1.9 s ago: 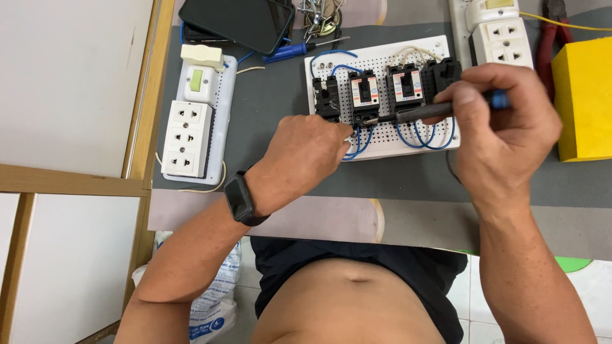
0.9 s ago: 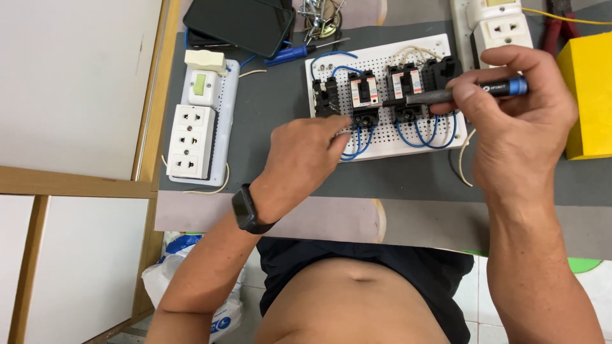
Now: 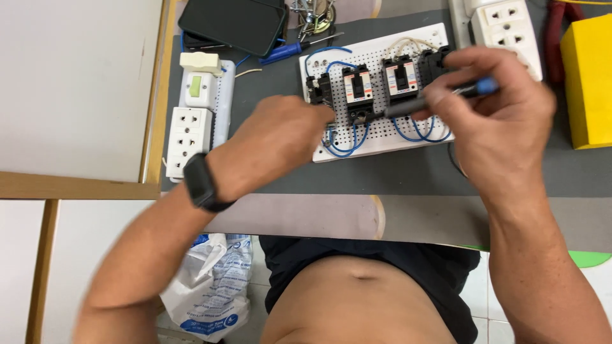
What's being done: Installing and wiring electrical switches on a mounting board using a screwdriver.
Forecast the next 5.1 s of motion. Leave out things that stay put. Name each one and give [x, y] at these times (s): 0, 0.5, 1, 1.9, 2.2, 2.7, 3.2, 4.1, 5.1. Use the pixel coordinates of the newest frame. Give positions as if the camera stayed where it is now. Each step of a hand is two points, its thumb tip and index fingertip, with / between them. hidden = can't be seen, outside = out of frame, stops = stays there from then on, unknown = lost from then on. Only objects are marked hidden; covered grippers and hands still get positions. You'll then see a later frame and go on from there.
gray precision screwdriver with blue cap: [427, 101] [392, 122] [395, 116] [384, 124] [385, 125] [387, 123] [391, 121] [392, 127] [392, 128]
small metal terminal screw: hidden [343, 144] [348, 138] [332, 146] [337, 146] [339, 146] [340, 145] [341, 158] [337, 160]
left hand: [315, 130]/[316, 129] [327, 168]/[317, 143] [330, 169]/[318, 153] [328, 161]/[323, 137] [323, 160]/[324, 152] [321, 158]/[323, 154] [323, 160]/[325, 151] [327, 161]/[328, 152] [323, 166]/[325, 159]
right hand: [431, 96]/[449, 60] [405, 115]/[404, 90] [410, 106]/[408, 85] [399, 111]/[398, 92] [402, 112]/[400, 91] [403, 106]/[400, 89] [405, 105]/[407, 87] [405, 107]/[403, 94] [408, 106]/[407, 89]

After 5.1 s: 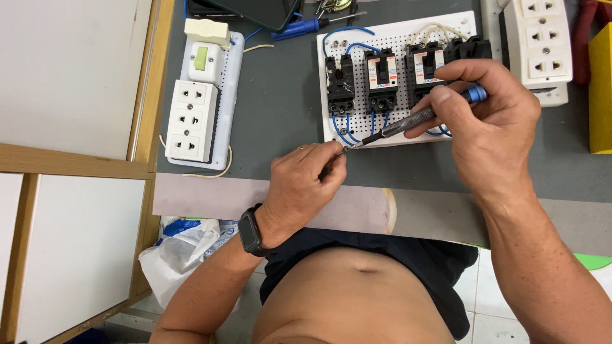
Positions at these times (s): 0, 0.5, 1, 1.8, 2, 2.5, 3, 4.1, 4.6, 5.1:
gray precision screwdriver with blue cap: [417, 118] [415, 121] [417, 110] [395, 108] [389, 108] [372, 123] [373, 110] [374, 114] [380, 114] [387, 115]
small metal terminal screw: [346, 149] [347, 149] [349, 141] [351, 134] [350, 134] [353, 135] [354, 136] [355, 136] [348, 138] [349, 138]
left hand: [334, 156]/[338, 149] [337, 157]/[339, 148] [340, 151]/[342, 142] [328, 150]/[330, 131] stops
right hand: [438, 94]/[440, 75] [433, 99]/[437, 80] [413, 120]/[424, 58] [386, 111]/[372, 70] [381, 111]/[362, 75] [370, 121]/[335, 93] [355, 112]/[357, 90] [353, 107]/[409, 91] [384, 111]/[407, 91] [384, 126]/[407, 86]

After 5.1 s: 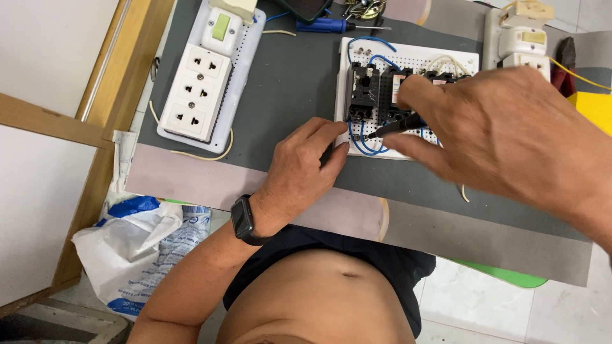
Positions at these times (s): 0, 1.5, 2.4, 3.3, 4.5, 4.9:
gray precision screwdriver with blue cap: [405, 123] [402, 124] [446, 102] [435, 91] [426, 99] [432, 94]
small metal terminal screw: [364, 138] [366, 141] [399, 119] hidden hidden hidden
left hand: [340, 148]/[344, 129] [379, 41]/outside [378, 88]/[378, 37] [379, 86]/[380, 33] [372, 79]/[382, 48] [375, 83]/[383, 47]
right hand: [402, 132]/[430, 102] [404, 131]/[392, 106] [441, 61]/[465, 88] [414, 90]/[430, 61] [426, 79]/[418, 50] [439, 87]/[424, 38]

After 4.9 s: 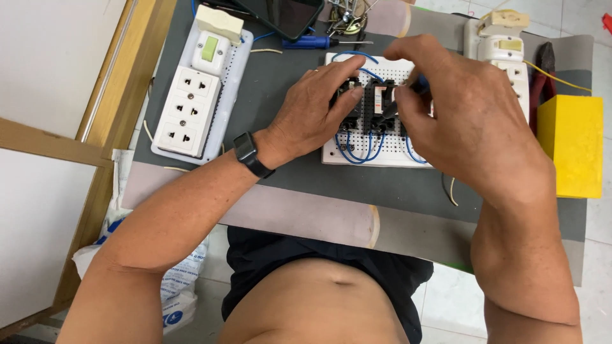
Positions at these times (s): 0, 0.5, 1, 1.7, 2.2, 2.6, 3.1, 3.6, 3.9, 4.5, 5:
left hand: [356, 93]/[361, 60] [355, 136]/[371, 68] stops
right hand: [410, 91]/[391, 49] [391, 86]/[402, 59] [399, 78]/[417, 61] [402, 83]/[393, 58] [409, 88]/[391, 61] [407, 94]/[393, 59] [404, 68]/[403, 63] [404, 80]/[388, 54] [401, 68]/[411, 69] [417, 87]/[404, 56] [396, 80]/[395, 73]

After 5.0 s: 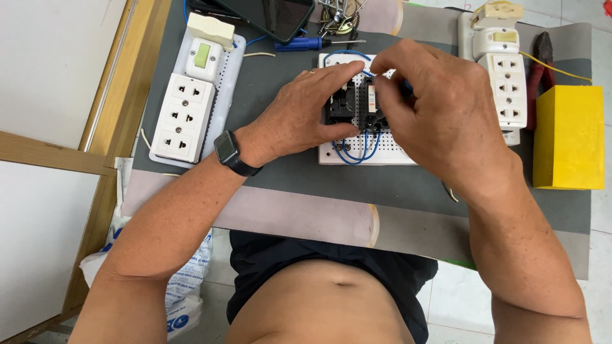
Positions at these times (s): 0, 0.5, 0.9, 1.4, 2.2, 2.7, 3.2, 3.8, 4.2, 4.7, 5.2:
gray precision screwdriver with blue cap: [397, 97] [399, 96] [399, 99] [401, 96] [402, 99] [402, 102] [401, 99] [402, 99] [400, 100] [408, 87] [408, 99]
right hand: [383, 78]/[381, 71] [390, 78]/[383, 50] [383, 71]/[394, 53] [383, 80]/[396, 46] [392, 80]/[397, 66] [397, 83]/[388, 71] [397, 90]/[379, 56] [387, 79]/[394, 73] [391, 86]/[395, 76] [399, 65]/[410, 44] [414, 107]/[393, 63]

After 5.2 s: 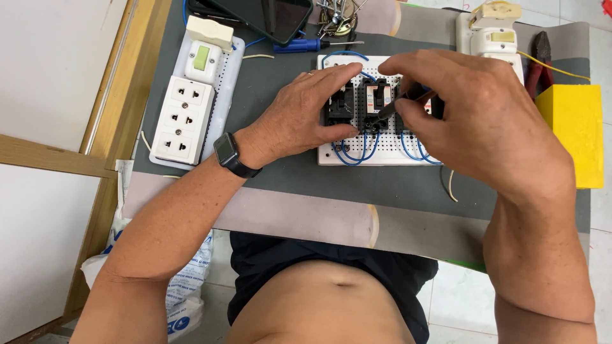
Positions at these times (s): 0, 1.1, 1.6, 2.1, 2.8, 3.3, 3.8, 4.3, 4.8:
gray precision screwdriver with blue cap: [406, 99] [401, 101] [404, 103] [397, 101] [398, 102] [397, 98] [394, 99] [397, 95] [384, 93]
right hand: [412, 107]/[391, 63] [385, 80]/[394, 55] [419, 98]/[396, 52] [388, 80]/[389, 69] [386, 89]/[386, 56] [398, 96]/[374, 45] [394, 106]/[360, 65] [382, 84]/[383, 49] [372, 80]/[364, 50]

